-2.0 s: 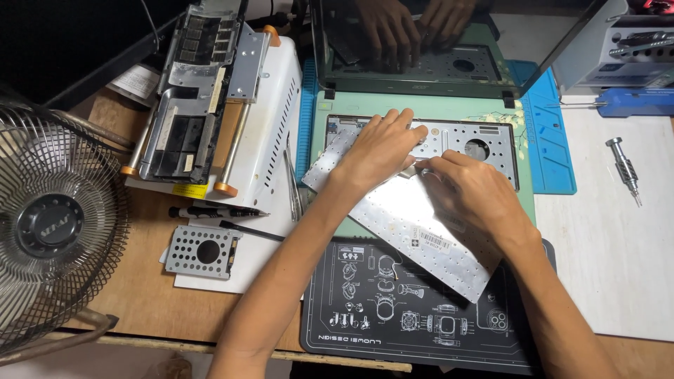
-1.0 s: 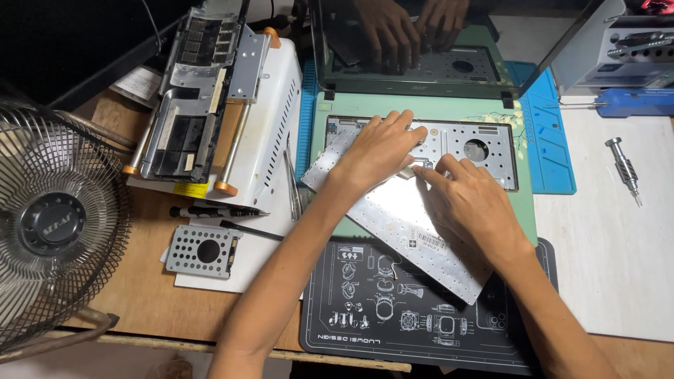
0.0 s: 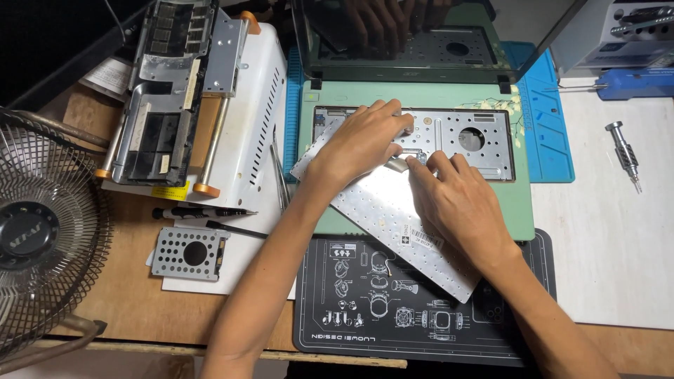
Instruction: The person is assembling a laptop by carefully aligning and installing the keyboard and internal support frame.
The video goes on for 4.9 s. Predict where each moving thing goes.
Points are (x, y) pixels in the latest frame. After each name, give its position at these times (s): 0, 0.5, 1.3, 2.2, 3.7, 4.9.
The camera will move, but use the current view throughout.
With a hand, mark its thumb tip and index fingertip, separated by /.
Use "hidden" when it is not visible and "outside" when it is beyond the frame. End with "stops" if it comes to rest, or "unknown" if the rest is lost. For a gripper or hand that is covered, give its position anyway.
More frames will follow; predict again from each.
left hand: (394, 149)/(409, 132) (399, 152)/(412, 132) (397, 158)/(402, 162) (389, 158)/(395, 166) (372, 169)/(378, 183) (379, 160)/(387, 177)

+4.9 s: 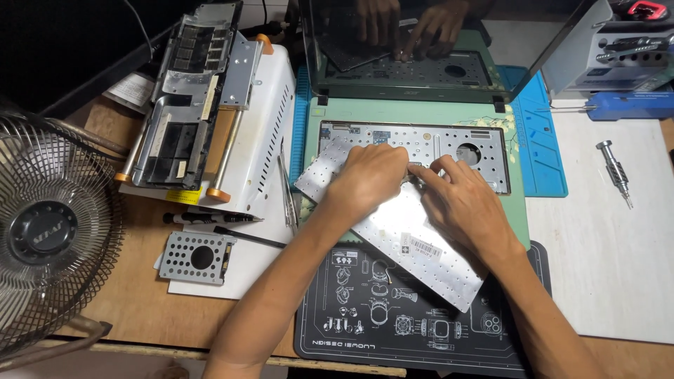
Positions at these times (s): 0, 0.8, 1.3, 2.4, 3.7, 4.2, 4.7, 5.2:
silver-backed laptop keyboard: (392, 222) (394, 218) (400, 221) (409, 208) stops
left hand: (380, 172)/(388, 188) (381, 145)/(390, 148) (369, 146)/(374, 150) (369, 148)/(374, 153) (365, 134)/(366, 137) (365, 131)/(363, 137) stops
right hand: (427, 190)/(415, 174) (426, 188)/(412, 174) (435, 178)/(425, 164) (451, 170)/(442, 158) stops

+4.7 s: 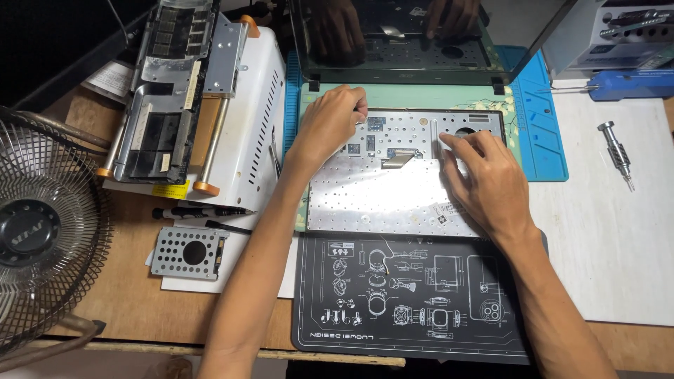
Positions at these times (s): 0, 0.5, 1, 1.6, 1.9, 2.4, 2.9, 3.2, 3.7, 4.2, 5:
left hand: (359, 116)/(357, 120) (360, 115)/(360, 121) (349, 126)/(352, 136) (348, 122)/(355, 132) (352, 121)/(356, 129) (358, 123)/(359, 129) (359, 129)/(363, 135) (349, 120)/(356, 129) (358, 120)/(361, 114) (358, 123)/(361, 127) (361, 133)/(366, 139)

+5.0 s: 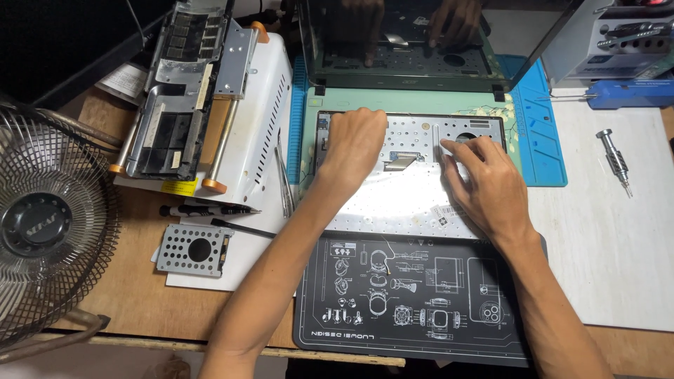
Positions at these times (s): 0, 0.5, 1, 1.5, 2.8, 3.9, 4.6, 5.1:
left hand: (364, 136)/(369, 142) (350, 127)/(357, 129) (376, 150)/(380, 154) (401, 147)/(405, 147) (365, 127)/(354, 134) (355, 120)/(358, 133) (362, 120)/(373, 95) (393, 103)/(379, 113)

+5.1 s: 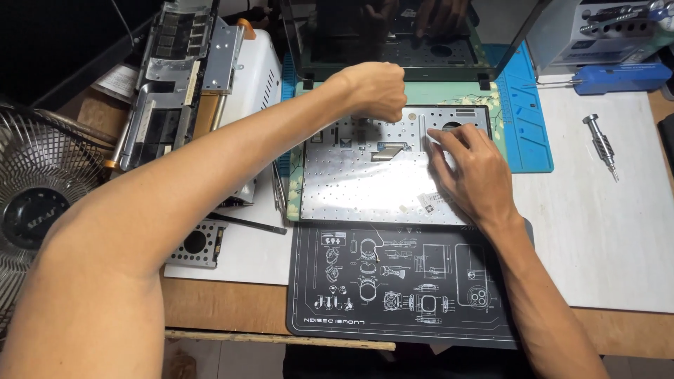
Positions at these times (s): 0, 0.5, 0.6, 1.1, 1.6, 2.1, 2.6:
left hand: (379, 93)/(365, 104) (351, 122)/(345, 93) (356, 121)/(336, 97) (345, 116)/(328, 114) (337, 122)/(322, 129) (336, 148)/(335, 148) (333, 146)/(334, 154)
right hand: (432, 149)/(431, 132) (430, 150)/(430, 133) (428, 150)/(428, 134) (434, 145)/(426, 136) (421, 154)/(415, 146) (382, 227)/(386, 168) (389, 225)/(383, 168)

